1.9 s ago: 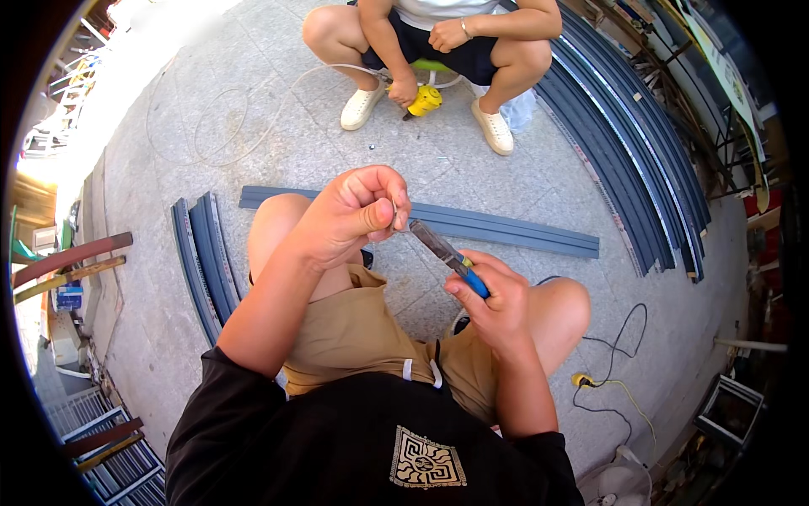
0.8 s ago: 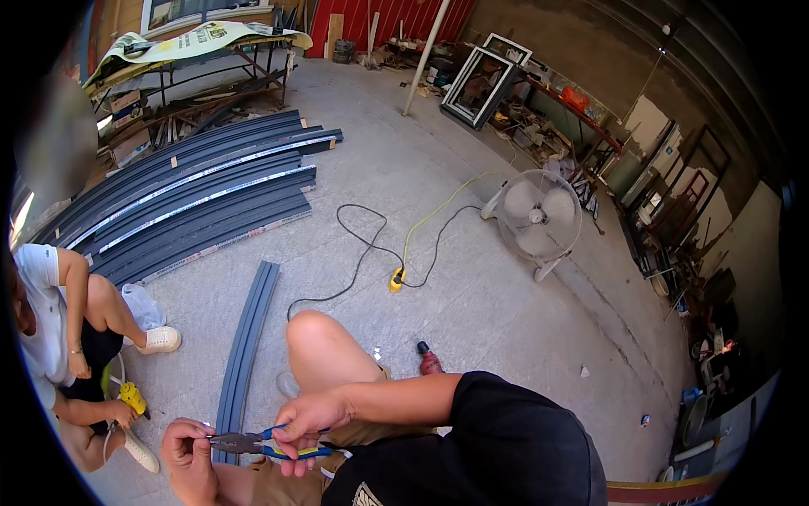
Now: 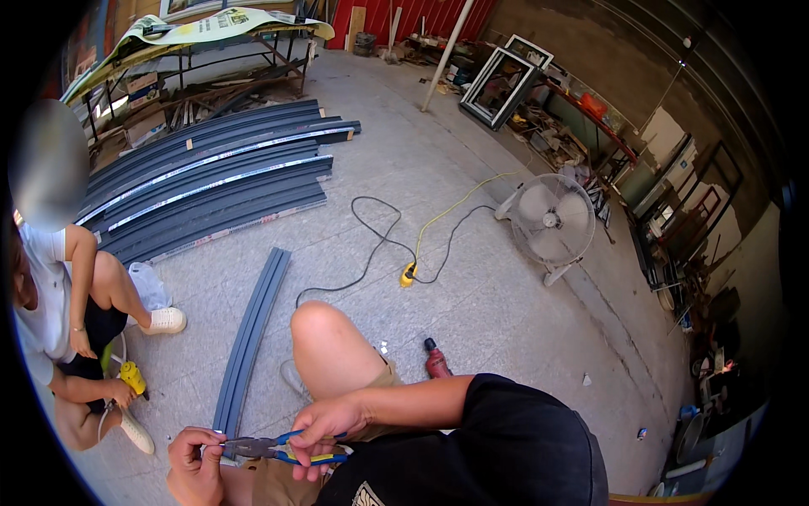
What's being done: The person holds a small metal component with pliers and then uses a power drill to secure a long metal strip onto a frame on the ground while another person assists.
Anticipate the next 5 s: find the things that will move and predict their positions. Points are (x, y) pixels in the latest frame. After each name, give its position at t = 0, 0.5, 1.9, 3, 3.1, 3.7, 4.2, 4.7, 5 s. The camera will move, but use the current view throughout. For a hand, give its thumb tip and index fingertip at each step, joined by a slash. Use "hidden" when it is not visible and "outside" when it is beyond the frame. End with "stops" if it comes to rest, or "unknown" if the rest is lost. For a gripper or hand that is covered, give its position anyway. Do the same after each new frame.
blue and yellow handled pliers: (272, 448) (269, 453) (251, 444) (250, 444) (250, 443) (250, 443) (250, 443) (237, 417) (237, 446)
small silver metal bracket: (221, 443) (221, 450) (197, 421) (201, 422) (200, 422) (200, 422) (200, 422) (194, 385) (192, 433)
left hand: (214, 447)/(216, 444) (213, 455)/(213, 448) (205, 431)/(186, 414) (204, 433)/(189, 418) (204, 432)/(189, 418) (205, 433)/(190, 418) (205, 432)/(189, 417) (231, 432)/(232, 412) (249, 440)/(249, 426)
right hand: (290, 438)/(309, 461) (283, 446)/(305, 466) (271, 430)/(293, 461) (271, 431)/(293, 462) (271, 432)/(293, 463) (272, 432)/(291, 463) (272, 431)/(294, 460) (247, 434)/(258, 442) (258, 458)/(254, 447)

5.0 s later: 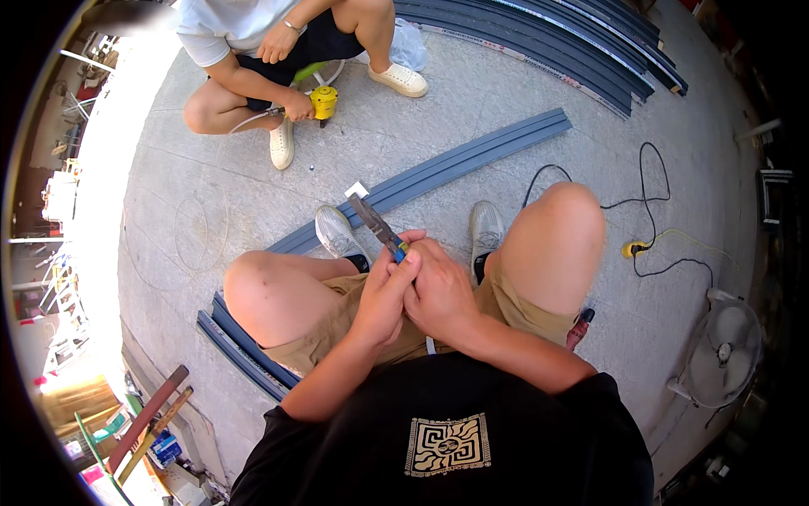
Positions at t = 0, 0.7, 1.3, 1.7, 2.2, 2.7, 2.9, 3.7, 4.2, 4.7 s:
blue and yellow handled pliers: (389, 239) (188, 199) (237, 192) (266, 189) (274, 178) (260, 195) (270, 195) (351, 208) (372, 200) (373, 197)
small silver metal bracket: (356, 191) (177, 153) (259, 157) (297, 161) (301, 144) (287, 165) (296, 167) (374, 196) (393, 192) (396, 189)
red corded power drill: (578, 331) (578, 331) (568, 337) (586, 339) (786, 239) (757, 118) (608, 21) (325, 120) (343, 137) (372, 143)
left hand: (410, 248)/(421, 233) (203, 199)/(211, 191) (244, 218)/(233, 215) (263, 214)/(257, 208) (273, 205)/(266, 194) (256, 223)/(248, 210) (269, 217)/(262, 207) (340, 218)/(337, 208) (367, 206)/(360, 199) (356, 203)/(359, 194)
right hand: (397, 268)/(405, 255) (589, 270)/(599, 276) (547, 338)/(539, 346) (570, 330)/(570, 338) (737, 198)/(728, 171) (709, 151)/(681, 102) (683, 146)/(655, 108) (516, 148)/(513, 155) (500, 158)/(502, 165) (489, 161)/(493, 169)

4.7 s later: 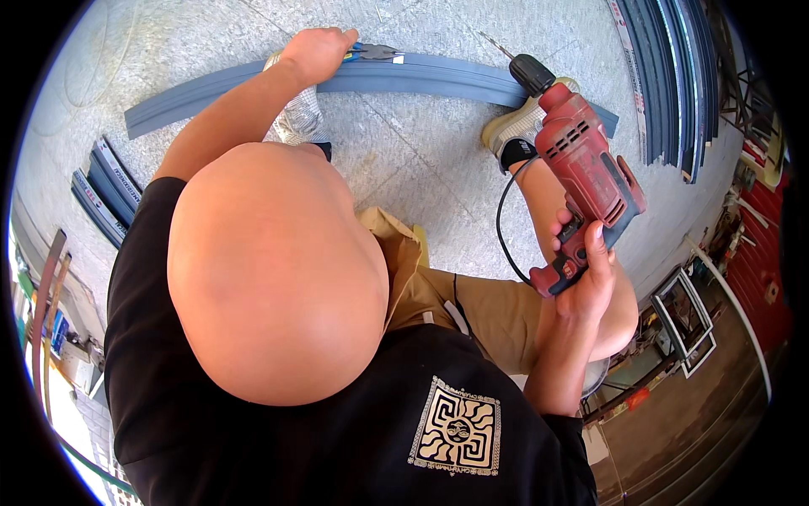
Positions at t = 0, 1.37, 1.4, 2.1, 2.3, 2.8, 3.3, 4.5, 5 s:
red corded power drill: (584, 164) (485, 134) (483, 134) (473, 136) (473, 135) (466, 120) (457, 106) (444, 100) (414, 75)
right hand: (599, 218)/(579, 199) (475, 186)/(493, 173) (473, 185)/(491, 171) (463, 178)/(481, 167) (463, 182)/(484, 162) (465, 171)/(487, 152) (461, 156)/(482, 137) (453, 149)/(479, 130) (471, 119)/(489, 68)

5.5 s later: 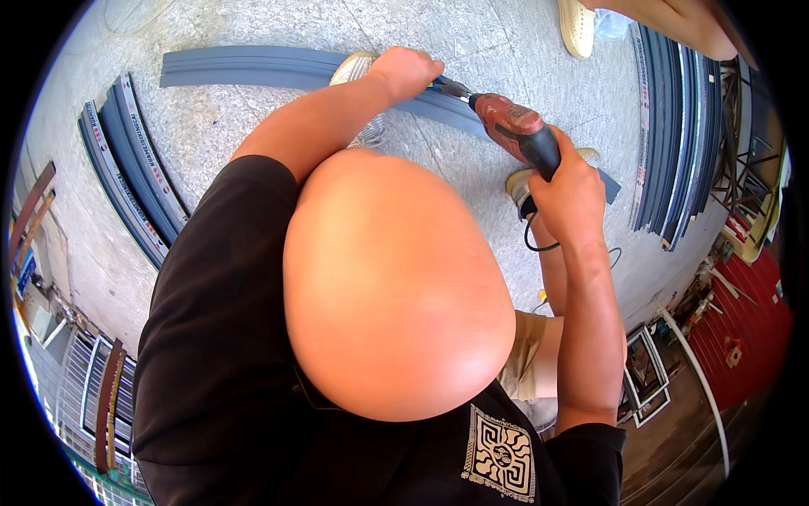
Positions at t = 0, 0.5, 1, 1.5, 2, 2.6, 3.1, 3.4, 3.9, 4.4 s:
red corded power drill: (514, 129) (517, 129) (520, 129) (517, 130) (514, 143) (514, 137) (515, 135) (512, 139) (496, 159) (501, 157)
left hand: (424, 74)/(427, 69) (425, 74)/(428, 70) (422, 73)/(427, 71) (420, 73)/(425, 69) (422, 77)/(425, 71) (418, 76)/(422, 70) (422, 77)/(424, 72) (422, 76)/(424, 71) (412, 78)/(418, 73) (405, 75)/(414, 70)
right hand: (544, 170)/(549, 126) (546, 172)/(553, 127) (548, 170)/(556, 125) (542, 174)/(552, 128) (533, 184)/(548, 140) (534, 180)/(548, 138) (537, 178)/(548, 133) (535, 182)/(546, 139) (522, 208)/(533, 161) (517, 209)/(537, 158)

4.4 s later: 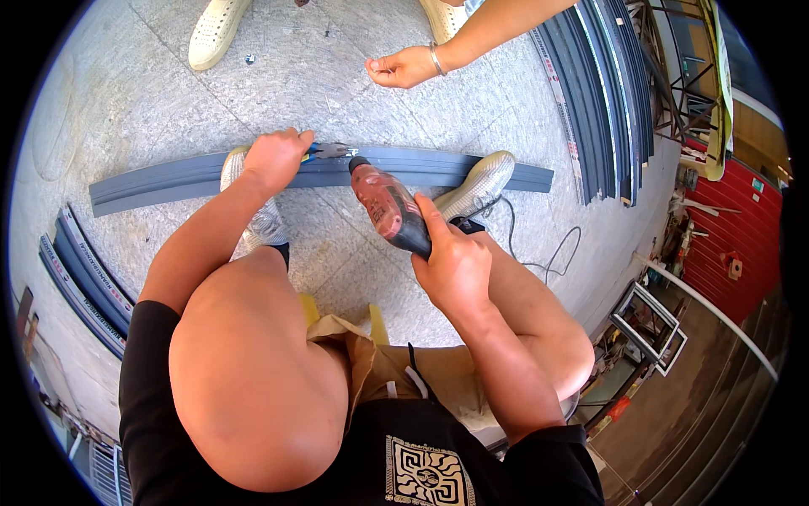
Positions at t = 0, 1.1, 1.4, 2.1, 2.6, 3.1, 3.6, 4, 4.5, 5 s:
red corded power drill: (389, 207) (395, 203) (392, 204) (402, 185) (399, 186) (397, 188) (396, 195) (395, 190) (399, 187) (393, 190)
right hand: (424, 251)/(424, 195) (426, 245)/(429, 191) (426, 248)/(429, 194) (437, 218)/(435, 170) (436, 222)/(434, 171) (433, 223)/(432, 173) (429, 236)/(433, 183) (430, 229)/(431, 176) (438, 224)/(432, 173) (442, 222)/(422, 172)

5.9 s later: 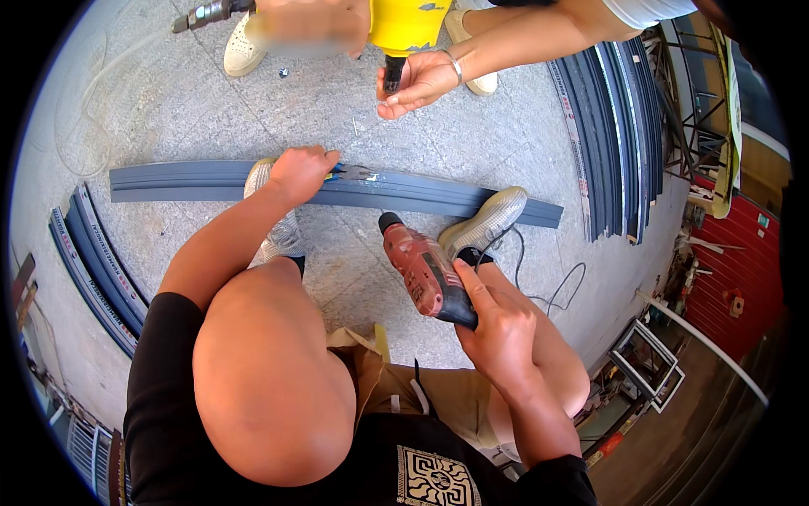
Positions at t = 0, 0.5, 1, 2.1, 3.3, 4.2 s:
blue and yellow handled pliers: (338, 171) (333, 168) hidden (297, 150) (50, 276) (74, 289)
small silver metal bracket: (372, 177) (368, 173) hidden hidden hidden (428, 256)
red corded power drill: (425, 272) (405, 303) (396, 306) (388, 317) (474, 345) (471, 337)
left hand: (320, 166)/(323, 160) (314, 165)/(320, 157) (325, 162)/(326, 159) (288, 140)/(294, 128) (48, 245)/(67, 174) (83, 261)/(104, 199)
right hand: (464, 316)/(462, 259) (448, 340)/(436, 289) (439, 340)/(426, 292) (435, 342)/(411, 300) (500, 343)/(498, 334) (512, 337)/(495, 328)

